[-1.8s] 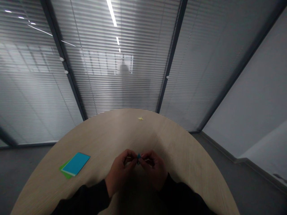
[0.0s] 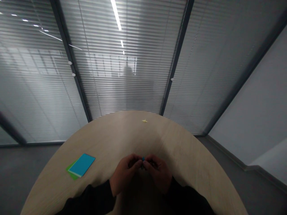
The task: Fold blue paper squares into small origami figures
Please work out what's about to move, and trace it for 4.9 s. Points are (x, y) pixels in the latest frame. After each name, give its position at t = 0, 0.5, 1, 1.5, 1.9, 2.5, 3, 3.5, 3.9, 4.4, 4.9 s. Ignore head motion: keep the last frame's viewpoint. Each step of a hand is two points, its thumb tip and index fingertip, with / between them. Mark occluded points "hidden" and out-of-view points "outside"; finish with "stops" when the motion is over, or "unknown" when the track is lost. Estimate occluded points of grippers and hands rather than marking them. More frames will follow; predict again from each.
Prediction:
right hand: (143, 161)/(144, 165) (141, 166)/(142, 161) (142, 167)/(142, 155) (147, 167)/(147, 151) (148, 165)/(146, 155) (146, 164)/(145, 158) (145, 164)/(145, 158) (146, 162)/(148, 156) (147, 162)/(147, 158) (146, 161)/(145, 160) (146, 161)/(144, 161)

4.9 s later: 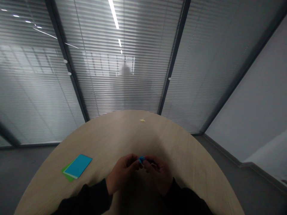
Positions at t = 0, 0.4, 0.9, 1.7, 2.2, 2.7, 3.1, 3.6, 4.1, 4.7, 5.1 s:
left hand: (142, 162)/(142, 165) (138, 162)/(139, 164) (136, 163)/(138, 164) (137, 164)/(140, 164) (138, 163)/(140, 164) (139, 167)/(141, 168) (136, 164)/(138, 164) (137, 166)/(139, 167) (140, 167)/(141, 169) (143, 166)/(141, 168) (141, 161)/(140, 163)
right hand: (144, 161)/(142, 160) (145, 160)/(145, 158) (143, 162)/(144, 162) (144, 160)/(143, 163) (144, 161)/(145, 162) (145, 165)/(145, 167) (145, 164)/(142, 163) (145, 166)/(144, 166) (146, 167)/(144, 167) (145, 165)/(145, 167) (145, 161)/(144, 159)

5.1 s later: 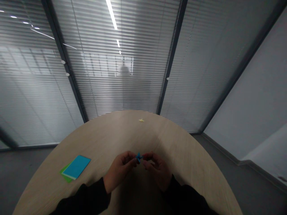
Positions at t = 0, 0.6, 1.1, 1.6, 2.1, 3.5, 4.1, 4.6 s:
small blue origami figure: (139, 158) (140, 161) (140, 162) (139, 160) (138, 157) (140, 156) (139, 138) (136, 141)
left hand: (139, 160)/(138, 162) (140, 162)/(140, 164) (138, 161)/(140, 162) (137, 158)/(137, 161) (137, 157)/(138, 158) (134, 160)/(136, 151) (131, 160)/(136, 155) (127, 156)/(130, 151)
right hand: (143, 161)/(143, 159) (142, 161)/(142, 161) (143, 162)/(142, 162) (143, 162)/(142, 160) (141, 158)/(139, 155) (142, 154)/(141, 155) (141, 137)/(141, 137) (141, 139)/(139, 138)

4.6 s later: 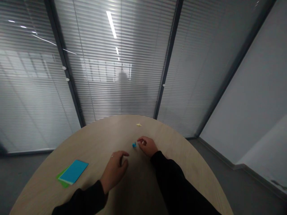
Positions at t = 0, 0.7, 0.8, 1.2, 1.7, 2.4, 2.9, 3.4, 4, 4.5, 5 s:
small blue origami figure: (134, 146) (136, 140) (138, 137) (139, 131) stops
blue paper square: (74, 171) (74, 171) (74, 171) (74, 171) (74, 171) (74, 171) (74, 171) (74, 171) (74, 171) (74, 171) (73, 165)
left hand: (125, 160)/(128, 155) (126, 162)/(131, 160) (127, 163)/(132, 161) (128, 166)/(133, 165) (129, 166)/(133, 166) (128, 172)/(133, 164) (134, 178)/(133, 162) (134, 179)/(134, 162) (131, 176)/(133, 164) (112, 166)/(116, 159) (86, 164)/(87, 164)
right hand: (139, 143)/(137, 142) (140, 141)/(139, 141) (141, 138)/(140, 139) (143, 131)/(142, 132) (143, 130)/(142, 130) (136, 162)/(135, 153) (134, 183)/(134, 163) (135, 180)/(136, 162) (138, 177)/(138, 163) (143, 170)/(148, 179) (139, 171)/(144, 180)

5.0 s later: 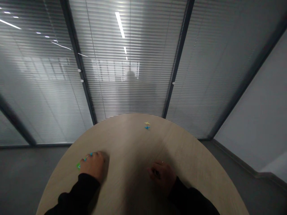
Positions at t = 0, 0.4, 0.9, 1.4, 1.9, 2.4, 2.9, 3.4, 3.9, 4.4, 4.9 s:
blue paper square: (89, 157) (91, 157) (127, 155) (146, 156) (145, 155) (143, 158) (144, 160) (144, 163) stops
left hand: (100, 157)/(100, 157) (99, 158)/(102, 160) (127, 161)/(130, 159) (135, 158)/(140, 158) (138, 158)/(137, 158) (140, 167)/(140, 166) (141, 163)/(141, 154) (141, 163)/(142, 158) stops
right hand: (148, 168)/(153, 177) (147, 168)/(151, 177) (146, 163)/(147, 170) (151, 157)/(151, 156) (153, 160)/(149, 156) (150, 165)/(148, 163) (149, 163)/(151, 158) (148, 160)/(149, 164) stops

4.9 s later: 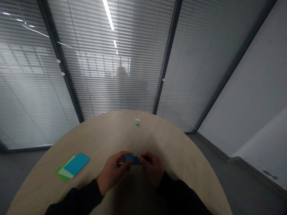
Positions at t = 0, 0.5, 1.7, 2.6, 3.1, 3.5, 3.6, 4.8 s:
blue paper square: (133, 160) (133, 163) (133, 168) (132, 166) (132, 164) (132, 160) (132, 160) (131, 166)
left hand: (131, 160)/(132, 156) (131, 158)/(131, 153) (132, 158)/(132, 156) (132, 157)/(132, 166) (132, 159)/(134, 165) (137, 165)/(138, 168) (137, 165)/(138, 169) (132, 160)/(132, 168)

